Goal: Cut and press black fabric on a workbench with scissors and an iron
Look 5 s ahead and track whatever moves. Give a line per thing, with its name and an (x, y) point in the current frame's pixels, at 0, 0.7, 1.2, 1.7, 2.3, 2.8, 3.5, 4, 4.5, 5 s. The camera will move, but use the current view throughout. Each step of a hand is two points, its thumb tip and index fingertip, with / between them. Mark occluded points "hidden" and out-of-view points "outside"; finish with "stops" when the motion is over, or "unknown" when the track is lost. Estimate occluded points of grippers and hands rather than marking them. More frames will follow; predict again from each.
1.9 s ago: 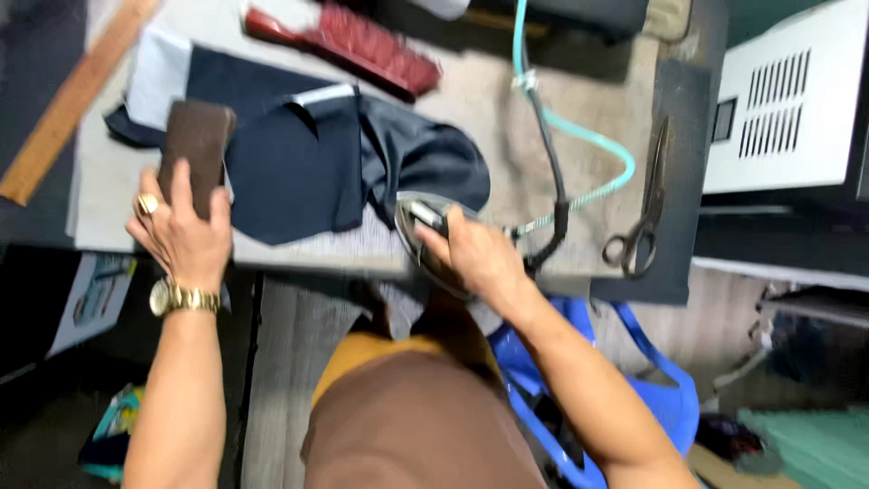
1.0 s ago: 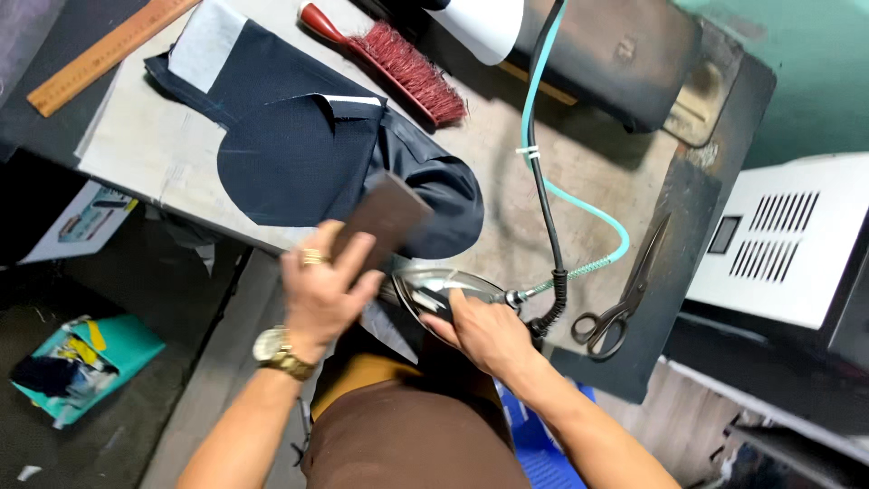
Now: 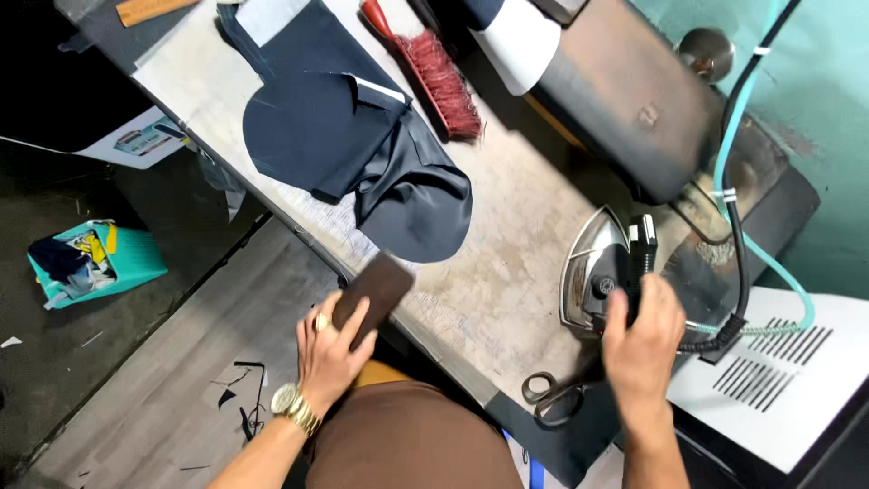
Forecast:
dark brown wooden clapper block: (371, 296) (449, 333) (175, 85) (180, 57) stops
dark fabric piece with satin lining: (346, 139) (346, 139) (346, 139) (354, 137) (369, 175) (369, 176) (378, 162) stops
left hand: (372, 334)/(367, 299) (430, 357)/(441, 328) (181, 110)/(156, 75) (387, 178)/(408, 182) (451, 187)/(456, 178) (444, 180)/(430, 172) (459, 190)/(453, 178) (456, 204)/(477, 206) (456, 243)/(475, 233) (461, 156)/(456, 146)
right hand: (618, 295)/(645, 276) (596, 315)/(606, 291) (489, 277)/(495, 264) (377, 259)/(413, 235) (442, 291)/(451, 294) (394, 254)/(408, 239) (410, 275)/(425, 259) (409, 256)/(433, 250) (409, 263)/(429, 255) (411, 253)/(422, 243)

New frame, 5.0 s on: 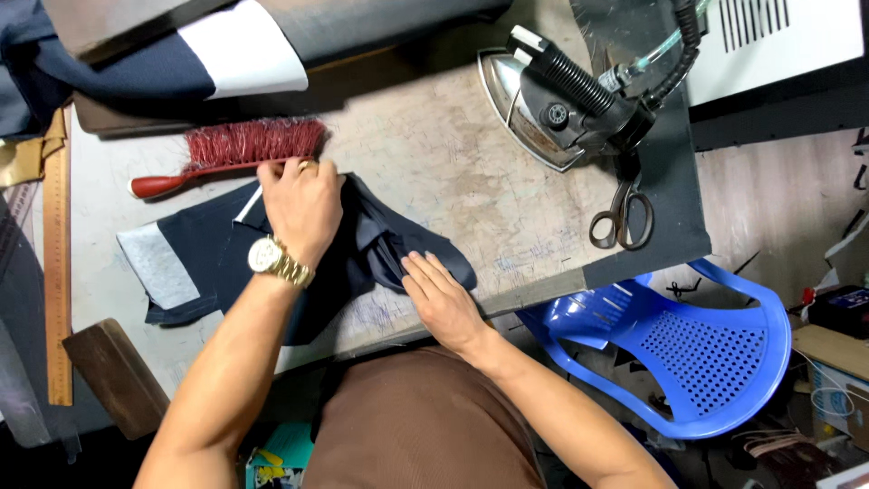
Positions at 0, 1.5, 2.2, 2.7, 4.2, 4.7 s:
large tailor's scissors: (625, 201) (619, 203) (621, 207) (641, 214) (507, 306) (507, 303)
dark fabric piece with satin lining: (306, 251) (302, 272) stops
left hand: (342, 181)/(329, 183) outside (467, 274)/(462, 274) (458, 266)/(440, 259) (444, 270)/(446, 270) (443, 270)/(444, 272)
right hand: (408, 288)/(404, 274) (602, 243)/(614, 232) (608, 242)/(619, 226) (637, 266)/(637, 238) (512, 352)/(511, 343) (509, 352)/(512, 345)

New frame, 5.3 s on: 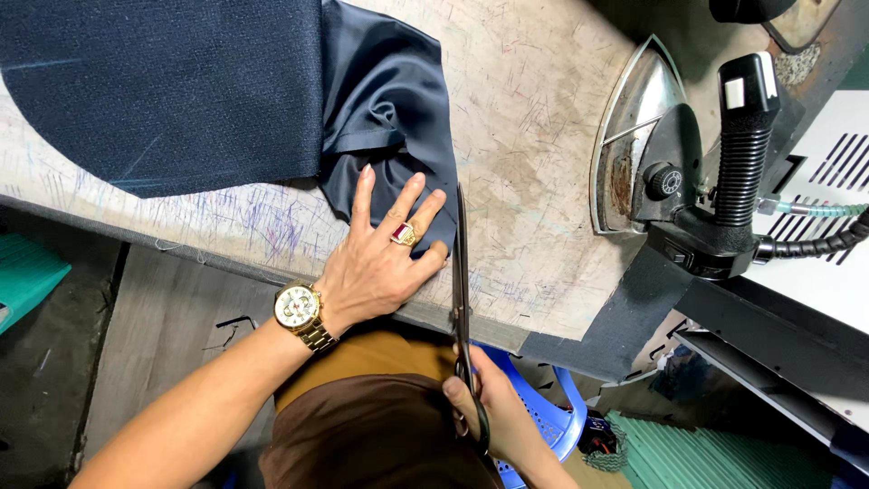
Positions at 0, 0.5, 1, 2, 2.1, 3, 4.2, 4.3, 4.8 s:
large tailor's scissors: (462, 316) (463, 304) (467, 287) (543, 220) stops
dark fabric piece with satin lining: (244, 98) (244, 98) (244, 98) (228, 66) (236, 70) (271, 77) (298, 71) (285, 64) (285, 80)
left hand: (434, 245)/(434, 247) (433, 247)/(432, 249) (434, 249)/(431, 249) (391, 260)/(397, 254) (371, 265)/(383, 252) (437, 79)/(404, 65) (421, 32)/(393, 4) (422, 27)/(394, 4) outside
right hand: (445, 380)/(441, 355) (437, 366)/(439, 353) (446, 352)/(449, 347) (530, 306)/(532, 276) (476, 270)/(475, 236) (385, 271)/(409, 238) (440, 216)/(465, 214) (477, 251)/(490, 245) (478, 290)/(505, 281)

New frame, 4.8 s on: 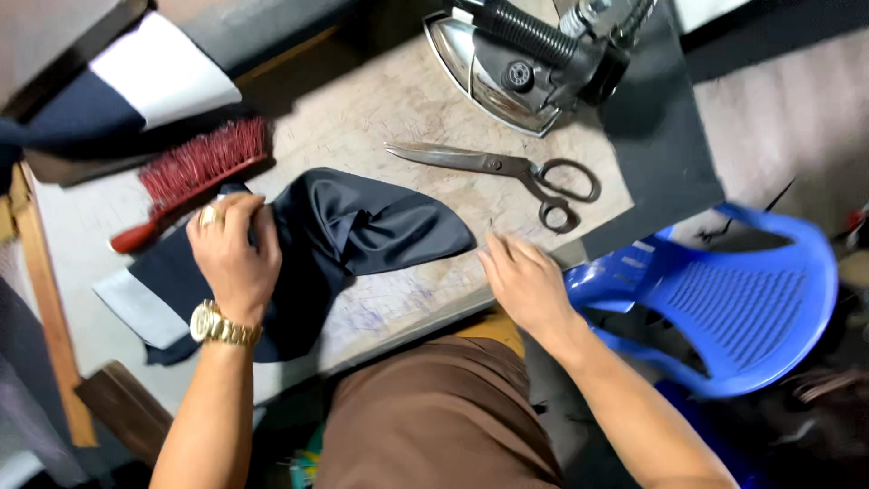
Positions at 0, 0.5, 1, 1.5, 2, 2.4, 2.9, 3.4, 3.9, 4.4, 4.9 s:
large tailor's scissors: (502, 167) (496, 162) (511, 171) (530, 290) (518, 287) (515, 289) (515, 286) (594, 271) (528, 276) (513, 275) (504, 276)
left hand: (262, 208)/(262, 199) (451, 248)/(445, 236) (457, 251)/(452, 245) (448, 248)/(448, 243) (444, 250)/(447, 243) (445, 249)/(446, 243) (446, 249)/(447, 242) (569, 343)/(563, 339) (442, 247)/(440, 249) (436, 249)/(439, 246) (435, 250)/(440, 246)
right hand: (476, 256)/(488, 234) (541, 217)/(540, 204) (550, 227)/(549, 214) (541, 342)/(525, 320) (523, 341)/(520, 321) (519, 342)/(519, 327) (526, 339)/(522, 329) (609, 332)/(588, 319) (556, 325)/(548, 322) (535, 325)/(527, 308) (522, 326)/(521, 308)

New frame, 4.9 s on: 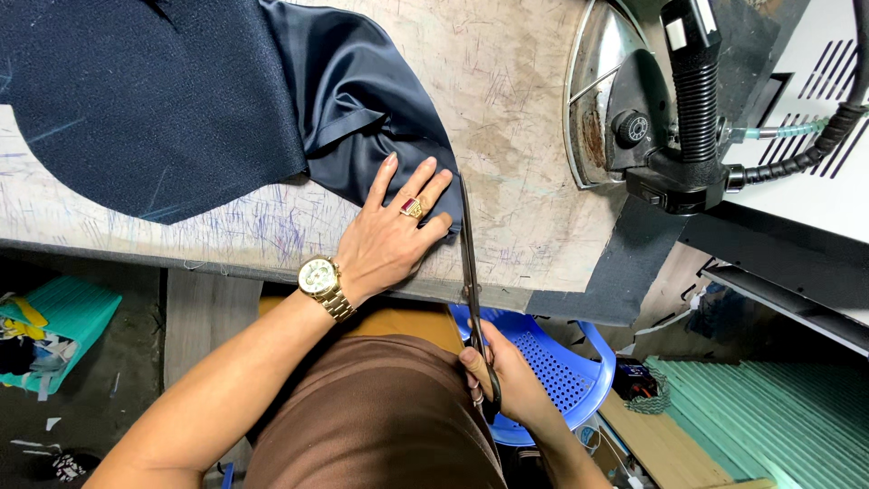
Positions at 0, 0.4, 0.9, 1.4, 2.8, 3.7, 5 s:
large tailor's scissors: (472, 292) (472, 291) (475, 288) (475, 285) (623, 252) stops
dark fabric piece with satin lining: (217, 102) (217, 102) (217, 102) (217, 102) (205, 87) (260, 62) outside
left hand: (432, 223)/(439, 223) (433, 223)/(439, 224) (435, 223)/(436, 223) (436, 223)/(440, 221) outside outside (437, 107)/outside
right hand: (460, 350)/(454, 324) (458, 350)/(456, 333) (465, 346)/(461, 332) (466, 344)/(460, 335) (497, 269)/(504, 258) (466, 89)/(479, 79) (417, 149)/(472, 10)

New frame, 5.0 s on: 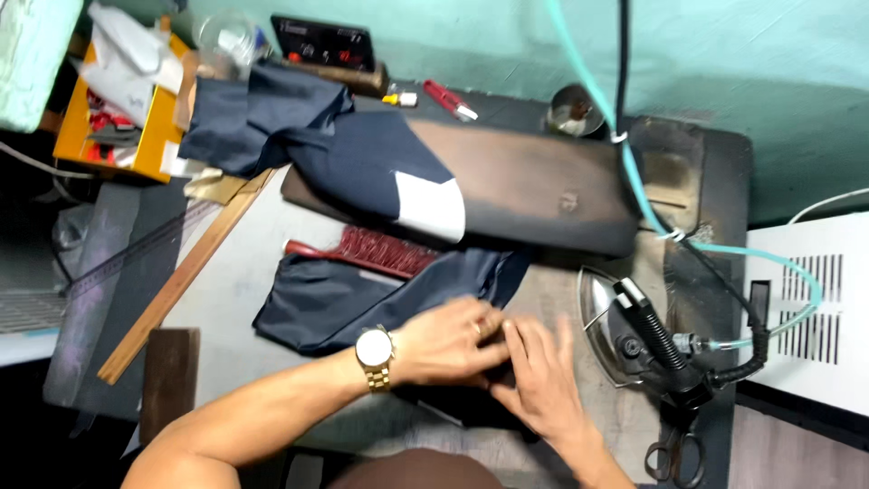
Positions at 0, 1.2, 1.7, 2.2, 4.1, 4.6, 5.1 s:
dark fabric piece with satin lining: (407, 306) (372, 358) (372, 358) (372, 358) hidden hidden (253, 37)
dark fabric piece with white interfacing: (326, 147) (116, 452) (39, 430) (40, 437) (108, 311) stops
padded sleeve pressing board: (489, 183) (489, 183) (489, 183) (489, 183) (440, 319) (346, 387) (346, 387)
left hand: (494, 381)/(507, 337) outside outside outside (385, 300)/(395, 315) outside (117, 57)/(102, 13)
right hand: (491, 387)/(507, 326) outside/(50, 459) (67, 483)/(52, 454) outside unknown

